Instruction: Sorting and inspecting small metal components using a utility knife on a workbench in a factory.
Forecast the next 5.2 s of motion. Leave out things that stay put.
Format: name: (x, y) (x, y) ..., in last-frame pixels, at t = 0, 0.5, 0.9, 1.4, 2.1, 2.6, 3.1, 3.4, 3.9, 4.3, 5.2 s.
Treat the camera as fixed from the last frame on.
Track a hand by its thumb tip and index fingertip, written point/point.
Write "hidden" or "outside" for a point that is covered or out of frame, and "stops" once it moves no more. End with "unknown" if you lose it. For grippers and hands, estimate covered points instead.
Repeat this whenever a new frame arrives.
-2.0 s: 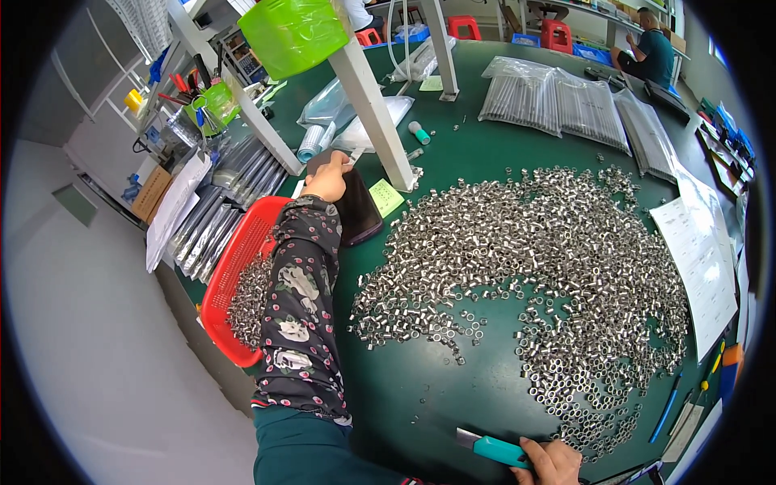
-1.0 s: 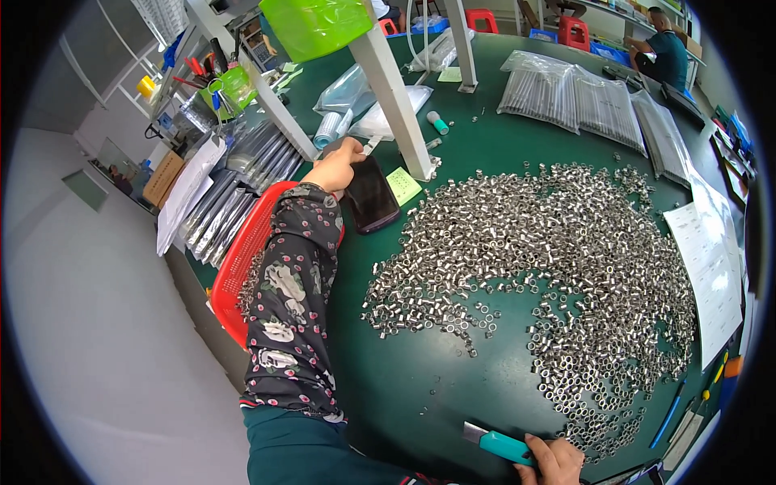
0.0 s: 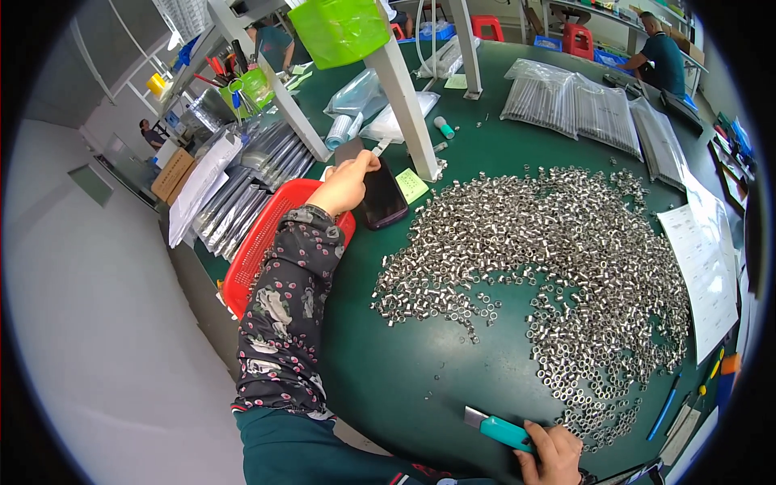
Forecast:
teal utility knife: (508, 434) (594, 372) (642, 346) (619, 352) (561, 382) (555, 384) (555, 383) (556, 382) (557, 384) (556, 383) (551, 388)
small metal ring: hidden hidden hidden (532, 347) (525, 329) (523, 339) (517, 341) stops
left hand: (354, 180)/(375, 164) (428, 314)/(443, 314) (521, 371)/(529, 362) (530, 352)/(527, 342) (513, 333)/(525, 324) (516, 335)/(522, 333) (514, 332)/(518, 336) (514, 330)/(517, 337) (514, 327)/(513, 341) (514, 325)/(511, 343) (511, 323)/(512, 348)
right hand: (525, 452)/(531, 425) (581, 402)/(602, 375) (625, 379)/(634, 358) (608, 377)/(622, 359) (562, 406)/(574, 384) (556, 409)/(566, 385) (559, 407)/(572, 384) (560, 405)/(575, 384) (562, 406)/(578, 386) (563, 406)/(579, 387) (556, 411)/(574, 388)

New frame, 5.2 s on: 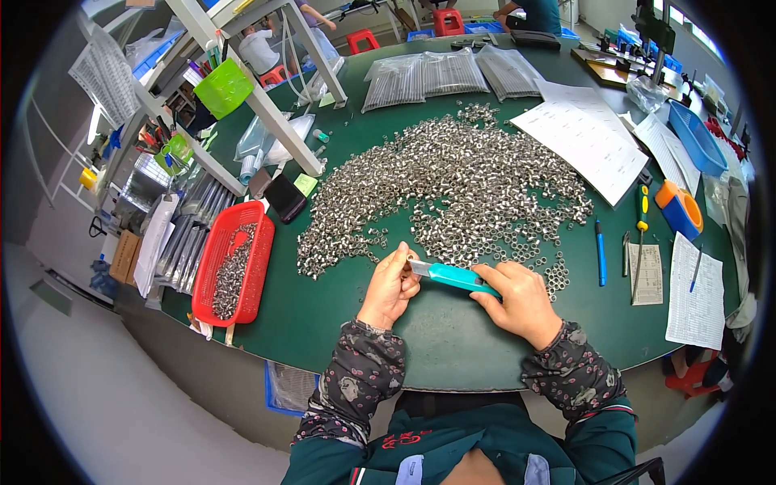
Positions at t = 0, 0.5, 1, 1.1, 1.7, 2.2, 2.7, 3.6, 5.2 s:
teal utility knife: (458, 278) (472, 264) (464, 273) (464, 274) (470, 265) (469, 269) (466, 276) stops
left hand: (400, 244)/(413, 263) (401, 244)/(411, 243) (399, 246)/(408, 247) (400, 246)/(408, 248) (400, 246)/(412, 246) (404, 247)/(412, 244) (411, 252)/(414, 247) (408, 251)/(412, 247) (416, 253)/(417, 246)

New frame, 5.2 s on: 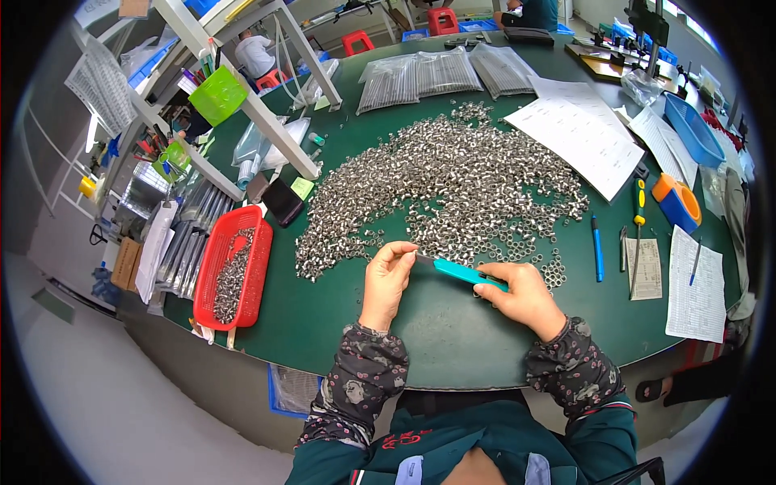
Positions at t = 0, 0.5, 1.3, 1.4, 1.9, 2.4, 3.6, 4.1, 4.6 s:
teal utility knife: (467, 274) (465, 269) (467, 265) (463, 271) (461, 272) (487, 239) (463, 275) stops
left hand: (412, 254)/(413, 247) (405, 254)/(410, 248) (404, 252)/(412, 251) (403, 252)/(412, 251) (400, 249)/(414, 256) (427, 260)/(429, 263) (402, 250)/(410, 245) (402, 251)/(409, 248) (401, 250)/(411, 253)
right hand: (478, 293)/(479, 277) (479, 286)/(485, 265) (483, 283)/(486, 260) (478, 288)/(481, 266) (477, 291)/(479, 268) (495, 261)/(498, 242) (476, 291)/(476, 274) stops

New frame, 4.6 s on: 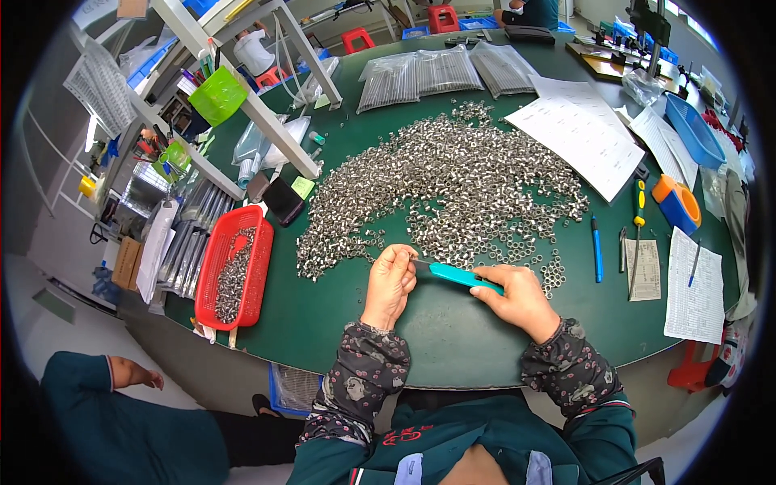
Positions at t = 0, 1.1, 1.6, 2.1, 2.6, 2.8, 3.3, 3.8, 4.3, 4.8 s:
left hand: (402, 250)/(411, 253) (402, 247)/(412, 261) (401, 248)/(413, 262) (404, 250)/(412, 252) (406, 253)/(413, 256) (406, 251)/(413, 259) (405, 251)/(410, 261) (405, 251)/(408, 267) (410, 254)/(412, 271) (402, 251)/(405, 245)
right hand: (475, 293)/(474, 274) (479, 290)/(480, 267) (479, 291)/(481, 270) (477, 294)/(478, 273) (476, 293)/(478, 272) (477, 292)/(479, 270) (480, 291)/(481, 267) (481, 292)/(480, 268) (490, 283)/(484, 257) (479, 290)/(480, 268)

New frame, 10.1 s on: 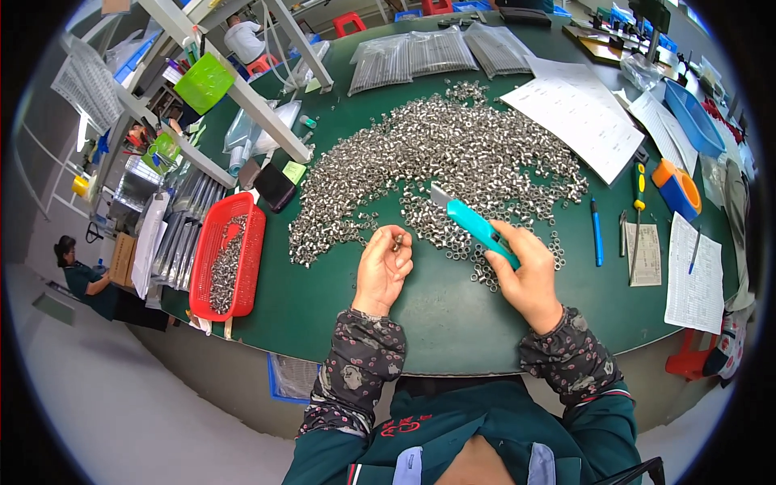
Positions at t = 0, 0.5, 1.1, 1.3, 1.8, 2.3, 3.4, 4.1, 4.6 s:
teal utility knife: (479, 229) (476, 230) (459, 254) (457, 258) (456, 260) (455, 258) (452, 261) (454, 255) (457, 256)
small metal ring: hidden (451, 254) (401, 232) (404, 232) (405, 239) (405, 241) (403, 247) (407, 252) (402, 234)
left hand: (391, 232)/(398, 231) (448, 260)/(445, 250) (392, 234)/(399, 229) (392, 232)/(400, 229) (394, 234)/(403, 234) (395, 233)/(403, 239) (397, 232)/(401, 249) (402, 238)/(401, 256) (393, 233)/(398, 227)
right hand: (493, 255)/(497, 227) (490, 255)/(494, 227) (479, 273)/(477, 248) (476, 278)/(473, 252) (476, 280)/(472, 254) (478, 278)/(475, 251) (480, 280)/(474, 252) (493, 265)/(478, 244) (480, 278)/(477, 249)

